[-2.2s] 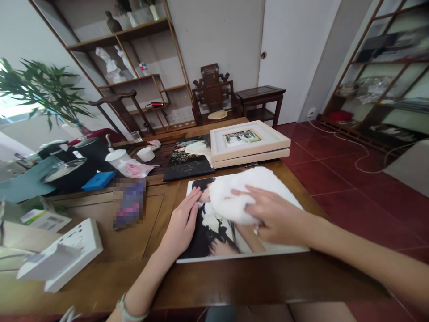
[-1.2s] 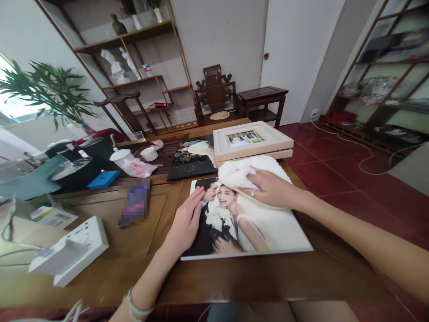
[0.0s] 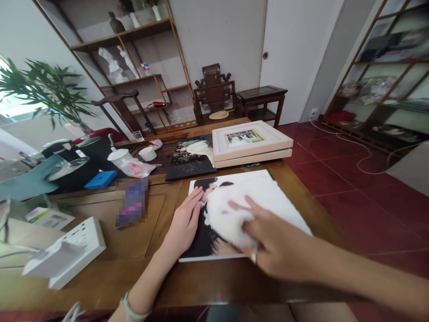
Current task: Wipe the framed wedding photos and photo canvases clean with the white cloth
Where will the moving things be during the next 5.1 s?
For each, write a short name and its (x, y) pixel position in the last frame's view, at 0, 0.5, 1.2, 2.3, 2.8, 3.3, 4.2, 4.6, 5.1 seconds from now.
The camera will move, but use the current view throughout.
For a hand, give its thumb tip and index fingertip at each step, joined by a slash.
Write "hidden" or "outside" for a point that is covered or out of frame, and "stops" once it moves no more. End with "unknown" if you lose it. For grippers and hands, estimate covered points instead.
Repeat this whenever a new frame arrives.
white fluffy cloth: (253, 210) (239, 176) (248, 214) (253, 183) (220, 178) (267, 182) (257, 180) (262, 241) (254, 184)
right hand: (241, 245)/(238, 247) (223, 190)/(229, 196) (242, 252)/(237, 252) (236, 198)/(245, 206) (204, 184)/(211, 190) (260, 206)/(262, 211) (248, 206)/(250, 210) (258, 286)/(240, 279) (239, 211)/(239, 214)

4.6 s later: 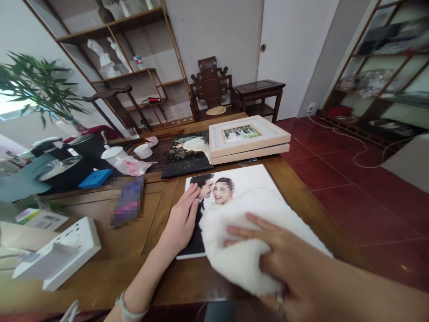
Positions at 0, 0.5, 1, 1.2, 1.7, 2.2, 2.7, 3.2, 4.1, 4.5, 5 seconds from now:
white fluffy cloth: (258, 237) (251, 180) (239, 193) (240, 170) (257, 251) (251, 178) (251, 228) (215, 177) (269, 241) (251, 177) (274, 242)
right hand: (255, 282)/(236, 276) (236, 207)/(235, 210) (235, 220)/(237, 223) (225, 183)/(233, 189) (244, 295)/(240, 310) (230, 195)/(231, 197) (257, 275)/(237, 266) (199, 180)/(206, 186) (269, 283)/(251, 281) (237, 188)/(248, 193) (272, 273)/(263, 273)

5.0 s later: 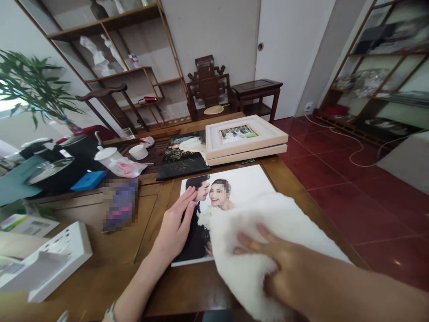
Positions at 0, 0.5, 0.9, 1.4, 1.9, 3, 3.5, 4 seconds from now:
white fluffy cloth: (271, 248) (243, 178) (261, 248) (240, 180) (252, 250) (245, 226) (233, 191) hidden
right hand: (270, 282)/(260, 281) (226, 185)/(241, 189) (249, 300)/(241, 291) (224, 187)/(239, 190) (251, 315)/(240, 301) (242, 264)/(253, 266) (219, 218)/(220, 221) unknown

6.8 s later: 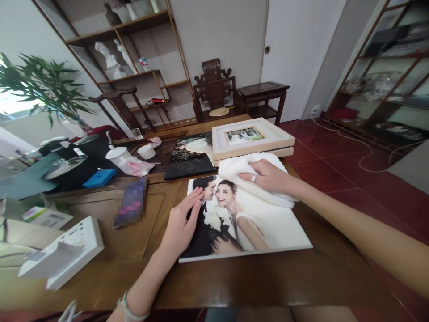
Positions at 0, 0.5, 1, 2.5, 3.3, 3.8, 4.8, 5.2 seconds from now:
white fluffy cloth: (255, 176) (254, 232) (243, 180) (263, 196) (252, 179) (260, 189) (260, 240) (246, 186)
right hand: (240, 176)/(252, 183) (257, 287)/(250, 280) (228, 199)/(232, 205) (253, 199)/(264, 207) (235, 175)/(239, 180) (256, 224)/(257, 229) (259, 278)/(246, 278) (230, 193)/(244, 200)

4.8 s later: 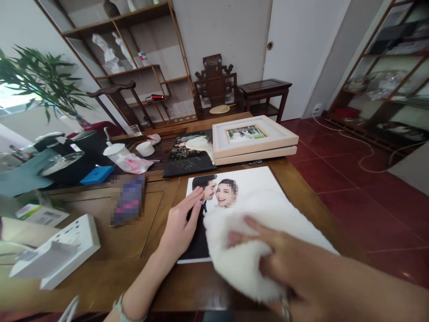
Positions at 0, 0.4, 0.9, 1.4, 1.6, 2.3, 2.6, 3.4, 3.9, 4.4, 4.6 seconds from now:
white fluffy cloth: (263, 241) (248, 185) (256, 234) (240, 179) (243, 179) (254, 181) (238, 207) (223, 180) (263, 180) (250, 236) (258, 189)
left hand: (202, 202)/(208, 194) (201, 202)/(207, 193) (202, 202)/(207, 194) (202, 202)/(206, 193) (201, 202)/(207, 193) (199, 201)/(204, 190) (194, 201)/(199, 185) (202, 203)/(208, 196) stops
right hand: (262, 282)/(248, 282) (232, 193)/(246, 199) (249, 281)/(241, 277) (222, 179)/(233, 186) (223, 189)/(233, 197) (234, 184)/(241, 194) (223, 248)/(224, 251) (200, 177)/(205, 183) (246, 174)/(246, 179) (251, 283)/(238, 275) (242, 194)/(256, 201)

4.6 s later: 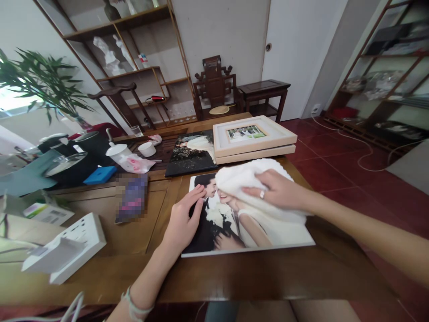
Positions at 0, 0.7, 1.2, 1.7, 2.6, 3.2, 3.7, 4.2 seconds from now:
white fluffy cloth: (259, 186) (257, 212) (232, 201) (243, 237) (340, 245) (294, 194) (283, 196) (278, 194)
white wedding portrait canvas with wooden stand: (243, 211) (243, 211) (236, 205) (232, 220) (264, 194) (243, 214) (237, 214) (236, 212)
left hand: (204, 199)/(210, 192) (203, 198)/(208, 192) (177, 189)/(184, 180) (135, 188)/(149, 175) (201, 196)/(208, 191) (199, 191)/(204, 193) (206, 196)/(199, 199) (205, 194)/(195, 200)
right hand: (243, 190)/(257, 198) (253, 238)/(261, 242) (207, 229)/(207, 228) (229, 271)/(220, 257) (338, 197)/(333, 179) (296, 217)/(290, 232) (279, 230)/(271, 230) (278, 227)/(268, 229)

